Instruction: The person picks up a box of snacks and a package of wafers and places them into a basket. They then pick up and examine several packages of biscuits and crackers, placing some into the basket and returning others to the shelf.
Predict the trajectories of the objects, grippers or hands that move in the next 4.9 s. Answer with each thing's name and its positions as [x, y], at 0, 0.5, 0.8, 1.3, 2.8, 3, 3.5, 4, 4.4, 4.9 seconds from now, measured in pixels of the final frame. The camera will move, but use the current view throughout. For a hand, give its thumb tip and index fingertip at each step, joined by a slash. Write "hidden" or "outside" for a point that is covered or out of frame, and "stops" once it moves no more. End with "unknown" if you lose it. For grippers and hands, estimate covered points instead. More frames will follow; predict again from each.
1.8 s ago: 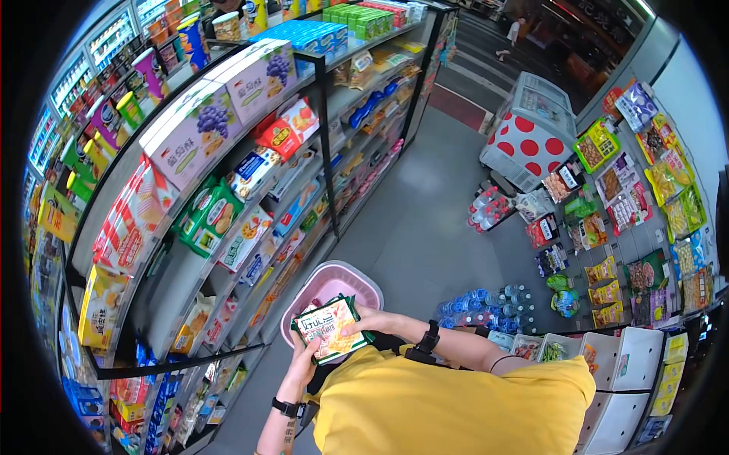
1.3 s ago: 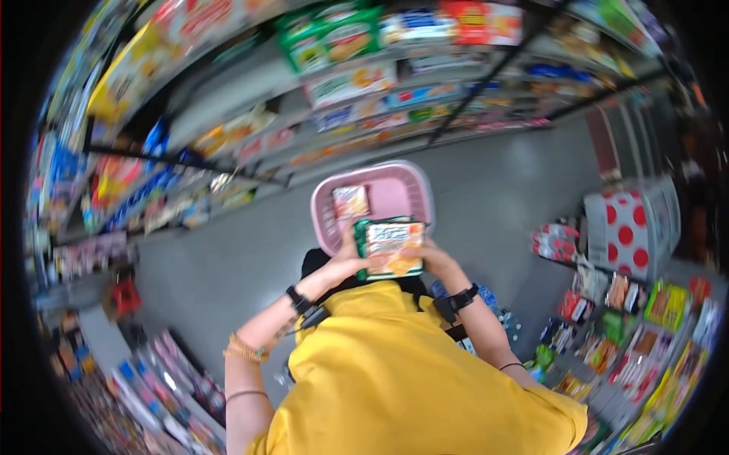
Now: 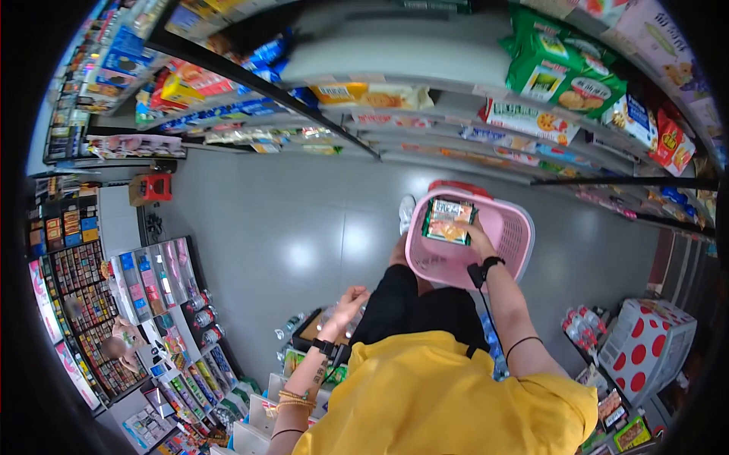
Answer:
dark green and white cracker packs: [449, 221] [451, 221] [455, 237] [455, 237] [455, 237] [455, 237] [455, 237] [455, 237] [455, 237] hidden
green spring onion biscuit pack: [564, 77] [564, 77] [564, 77] [564, 77] [564, 77] [564, 77] [564, 77] [562, 78] [556, 165] [513, 296]
left hand: [366, 293]/[364, 289] [348, 291]/[341, 287] [351, 280]/[342, 274] [370, 257]/[361, 251] [354, 270]/[346, 266] [352, 274]/[343, 268] [349, 267]/[340, 261] [342, 257]/[336, 252] [363, 233]/[361, 217] [445, 350]/[496, 257]
right hand: [455, 224]/[462, 210] [460, 215]/[481, 208] [465, 293]/[462, 288] outside unknown

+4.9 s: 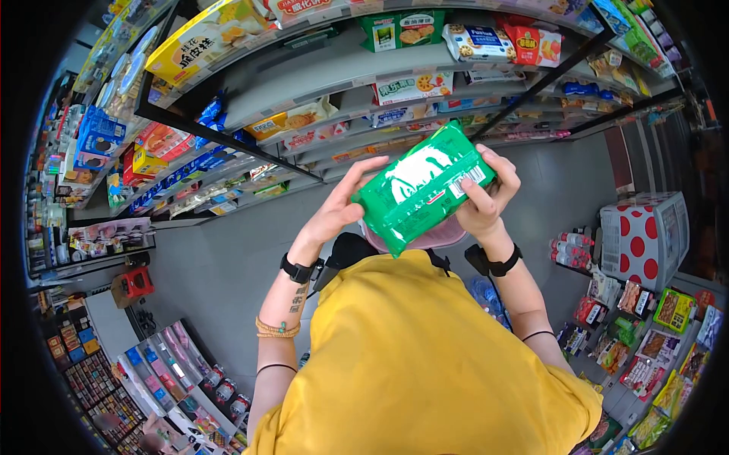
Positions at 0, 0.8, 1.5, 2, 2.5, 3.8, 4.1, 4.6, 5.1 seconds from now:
left hand: [363, 206]/[384, 158] [378, 194]/[406, 163] [390, 205]/[401, 147] [384, 223]/[391, 158] [372, 206]/[370, 151] [358, 197]/[353, 164] [363, 210]/[354, 163] [371, 208]/[358, 156] [359, 203]/[359, 141]
right hand: [455, 178]/[464, 182] [460, 197]/[492, 202] [457, 199]/[488, 207] [451, 198]/[480, 213] [441, 206]/[469, 212] [431, 216]/[457, 213] [430, 216]/[456, 213] [435, 214]/[456, 212] [464, 222]/[477, 167]

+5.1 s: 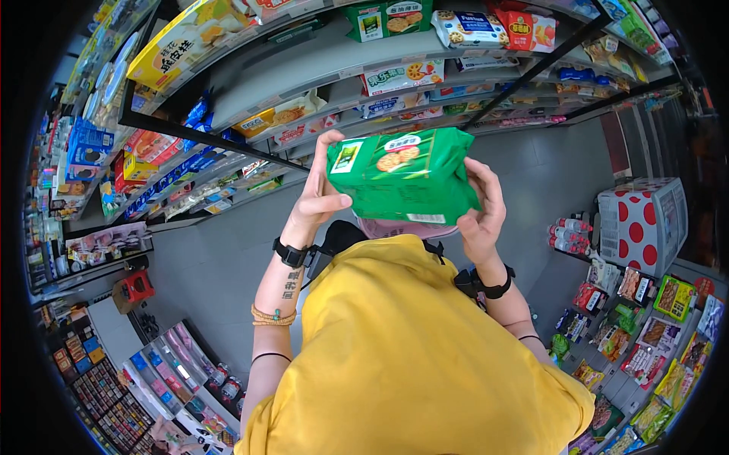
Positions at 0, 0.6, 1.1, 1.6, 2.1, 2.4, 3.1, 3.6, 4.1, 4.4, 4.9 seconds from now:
green spring onion biscuit pack: [401, 175] [411, 174] [425, 174] [433, 168] [429, 178] [422, 183] [358, 196] [351, 199] [345, 201] [341, 203] [325, 205]
left hand: [348, 201]/[345, 136] [361, 197]/[362, 140] [387, 200]/[376, 161] [378, 183]/[372, 167] [351, 180]/[364, 156] [354, 186]/[358, 159] [324, 215]/[322, 183] unknown
right hand: [457, 218]/[470, 160] [472, 182]/[475, 174] [508, 165]/[475, 142] [508, 191]/[490, 138] [495, 218]/[498, 145] [487, 224]/[493, 147] [409, 207]/[417, 162] [371, 452]/[353, 406] [384, 391]/[370, 351] [440, 43]/[437, 33] [413, 26]/outside

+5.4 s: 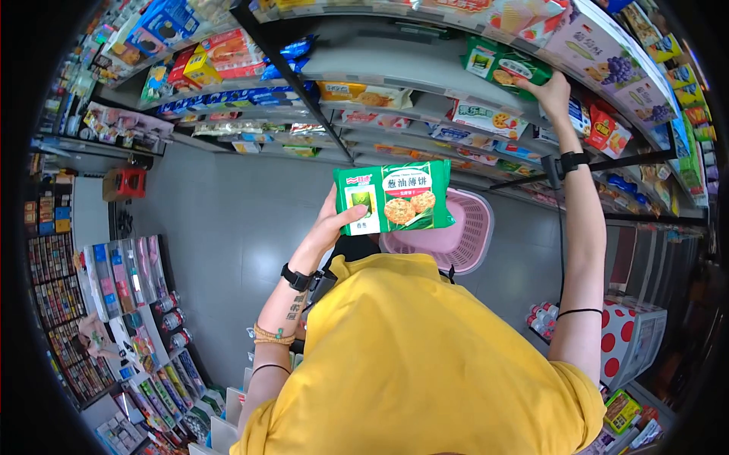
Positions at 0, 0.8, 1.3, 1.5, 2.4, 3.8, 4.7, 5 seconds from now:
green spring onion biscuit pack: [393, 198] [436, 190] [446, 163] [446, 169] [471, 182] [439, 196] stops
green spring onion biscuit pack: [506, 68] [543, 179] [530, 217] [527, 221] [490, 243] [580, 277] [575, 221] [567, 212]
left hand: [364, 208]/[360, 178] [418, 184]/[412, 158] [449, 173]/[453, 161] [451, 177]/[455, 163] [439, 221]/[443, 162] [401, 191]/[410, 172] stops
right hand: [521, 80]/[540, 67] [584, 193]/[578, 177] [574, 230]/[568, 212] [574, 237]/[566, 215] [534, 267]/[538, 216] [561, 248]/[549, 223] [555, 233]/[535, 205] [548, 229]/[532, 204]

